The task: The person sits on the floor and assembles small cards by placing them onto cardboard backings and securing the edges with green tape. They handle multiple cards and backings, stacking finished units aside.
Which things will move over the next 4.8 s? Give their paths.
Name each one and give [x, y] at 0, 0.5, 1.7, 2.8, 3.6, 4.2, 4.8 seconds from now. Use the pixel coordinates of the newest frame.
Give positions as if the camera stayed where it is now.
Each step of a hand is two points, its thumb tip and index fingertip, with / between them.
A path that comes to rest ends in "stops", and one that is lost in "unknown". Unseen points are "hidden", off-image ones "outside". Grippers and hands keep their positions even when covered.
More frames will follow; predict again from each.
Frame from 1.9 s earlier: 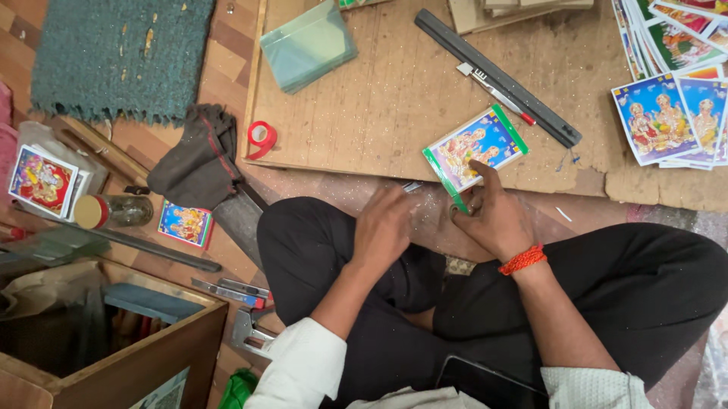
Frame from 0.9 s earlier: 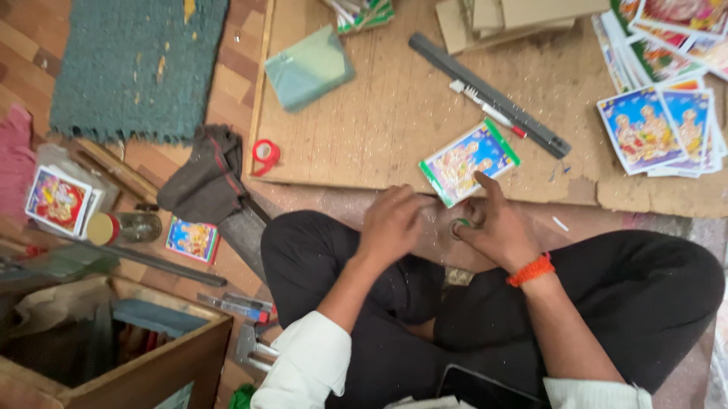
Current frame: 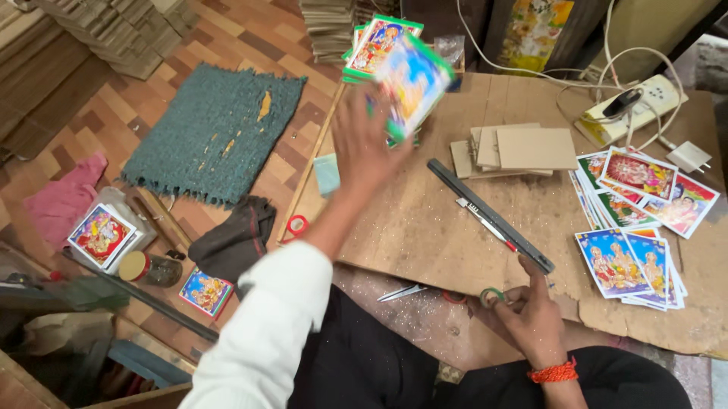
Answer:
green-taped deity card on backing: [409, 83] [382, 54] [382, 54] hidden hidden hidden hidden
blue deity picture card: [612, 264] [612, 264] [598, 253] [450, 263] stops
brown cardboard backing: hidden [491, 150] [459, 273] [450, 265] stops
green tape roll: [493, 298] [537, 286] stops
left hand: [406, 139]/[391, 100] [485, 171]/[492, 133] [438, 279]/[419, 259] [423, 278]/[420, 249] [422, 278]/[421, 252] [424, 278]/[421, 252] [422, 279]/[416, 243]
right hand: [493, 300]/[525, 259] [540, 286]/[537, 276] [623, 263]/[631, 244] [481, 265]/[492, 245] [484, 287]/[487, 246] stops

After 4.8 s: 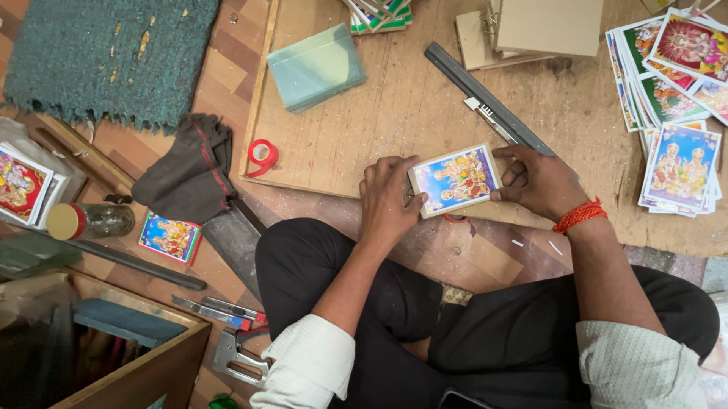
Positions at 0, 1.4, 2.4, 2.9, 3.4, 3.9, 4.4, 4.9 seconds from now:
green tape roll: [552, 202] [552, 202] [457, 221] [443, 240] [436, 239] stops
left hand: [423, 199]/[416, 158] [410, 193]/[409, 153] [450, 242]/[446, 219] [420, 206]/[420, 204] [409, 173]/[405, 172] [408, 172]/[405, 170] [408, 172]/[403, 153] [429, 215]/[415, 164]
right hand: [494, 200]/[497, 155] [564, 182]/[568, 168] [458, 232]/[468, 220] [436, 248]/[442, 235] [430, 241]/[433, 226] stops

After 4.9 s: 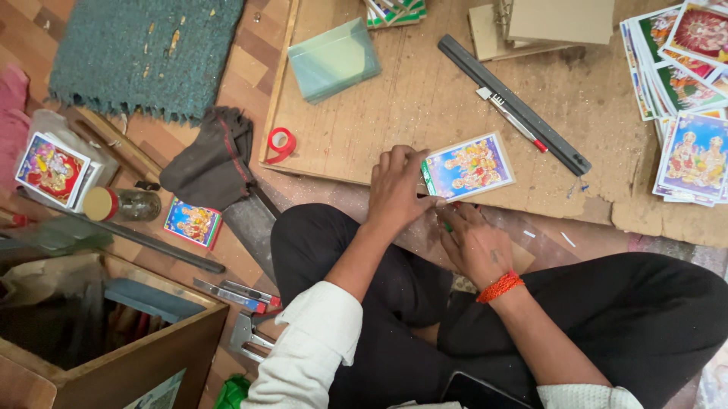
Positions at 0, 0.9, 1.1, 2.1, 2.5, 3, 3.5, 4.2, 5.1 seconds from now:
blue deity picture card: [468, 168] [467, 167] [467, 167] [468, 168] [474, 168] [461, 181] [488, 172] stops
brown cardboard backing: [468, 168] [467, 167] [467, 167] [468, 168] [474, 168] [461, 181] [487, 172] stops
green tape roll: [445, 225] [456, 225] [455, 226] [449, 237] [442, 251] [511, 205] [483, 213] [469, 236] [466, 236]
left hand: [439, 203]/[426, 152] [395, 138]/[394, 133] [419, 205]/[428, 189] [412, 158]/[420, 140] [474, 148]/[500, 124] [443, 183]/[420, 143] [476, 224]/[474, 212] [441, 166]/[436, 162] [439, 169]/[434, 165]
right hand: [443, 231]/[440, 210] [449, 229]/[458, 192] [450, 235]/[474, 182] [441, 241]/[450, 208] [450, 253]/[458, 214] [516, 210]/[522, 195] [491, 224]/[497, 209] [460, 236]/[465, 228] [462, 240]/[459, 222]

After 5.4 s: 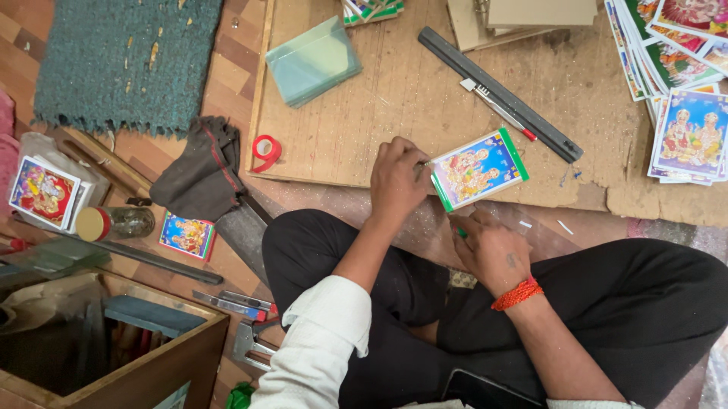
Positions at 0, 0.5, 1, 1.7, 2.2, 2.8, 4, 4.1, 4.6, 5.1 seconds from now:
blue deity picture card: [477, 169] [478, 163] [475, 163] [473, 163] [475, 162] [476, 163] outside stops
brown cardboard backing: [477, 169] [478, 163] [475, 163] [473, 163] [475, 162] [476, 163] outside stops
brown cardboard backing: hidden hidden hidden hidden hidden hidden hidden [487, 8] [493, 25] [477, 127]
green tape roll: [461, 232] [465, 228] [467, 230] [469, 225] [467, 228] [464, 234] [519, 184] [532, 183] [545, 183] [545, 183]
metal scissors: [415, 202] [415, 202] [415, 202] [415, 202] [412, 204] [421, 202] [457, 205] stops
left hand: [432, 171]/[426, 162] [447, 194]/[433, 155] [426, 162]/[420, 126] [410, 139]/[405, 128] [437, 221]/[434, 216] [423, 195]/[421, 188] outside [483, 33]/outside [494, 16]/[494, 16] [445, 125]/[446, 113]
right hand: [455, 237]/[453, 219] [463, 236]/[457, 216] [465, 236]/[459, 215] [465, 232]/[472, 197] [461, 232]/[480, 187] [458, 236]/[488, 178] [526, 192]/[526, 174] [538, 182]/[532, 170] [661, 155]/[711, 123] [674, 156]/outside

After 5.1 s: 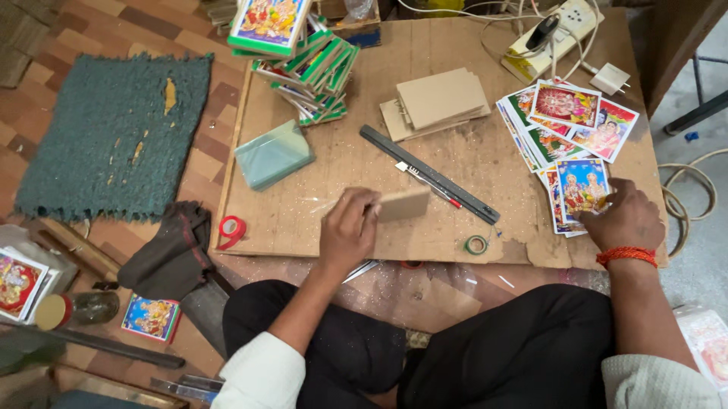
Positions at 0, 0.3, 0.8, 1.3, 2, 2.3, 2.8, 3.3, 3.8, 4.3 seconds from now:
blue deity picture card: [584, 189] [587, 186] [588, 180] [600, 178] [412, 237] stops
brown cardboard backing: [400, 204] [392, 221] [402, 234] [411, 233] stops
left hand: [376, 204]/[375, 195] [362, 236]/[355, 235] [381, 261]/[371, 256] [386, 261]/[379, 252] [387, 248]/[371, 218] [387, 248]/[371, 220] [387, 245]/[371, 221] [385, 242]/[372, 222] stops
right hand: [578, 217]/[612, 189] [579, 213]/[617, 180] [618, 194]/[615, 186] [615, 192]/[617, 188] [438, 235]/[430, 203] [439, 228]/[442, 195] [451, 233]/[457, 220] [447, 233]/[456, 221] [448, 234]/[456, 221] [455, 249]/[457, 221]

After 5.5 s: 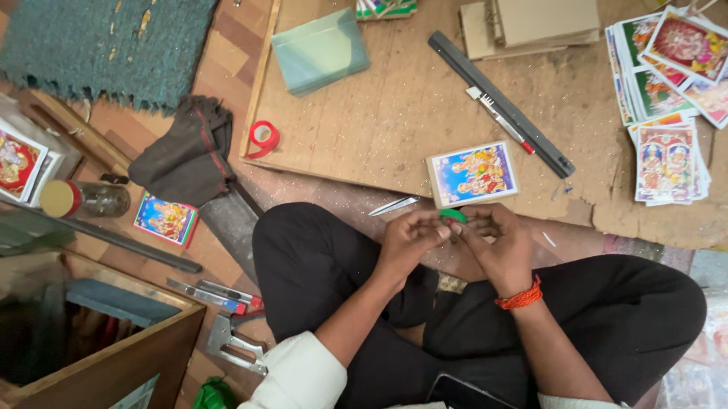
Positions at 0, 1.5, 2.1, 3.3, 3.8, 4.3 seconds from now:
green tape roll: [454, 215] [448, 232] [448, 232] [452, 225] [456, 226] [448, 220]
metal scissors: [402, 203] [402, 203] [402, 203] [402, 203] [402, 203] [424, 210]
left hand: [443, 235]/[444, 219] [429, 164]/[426, 161] [431, 160]/[426, 147] [360, 127]/[364, 121] [404, 161]/[411, 149] [425, 209]/[436, 198]
right hand: [457, 227]/[467, 213] [442, 235]/[445, 215] [442, 235]/[443, 217] [447, 235]/[446, 211] [448, 232]/[465, 188] [444, 233]/[466, 189]

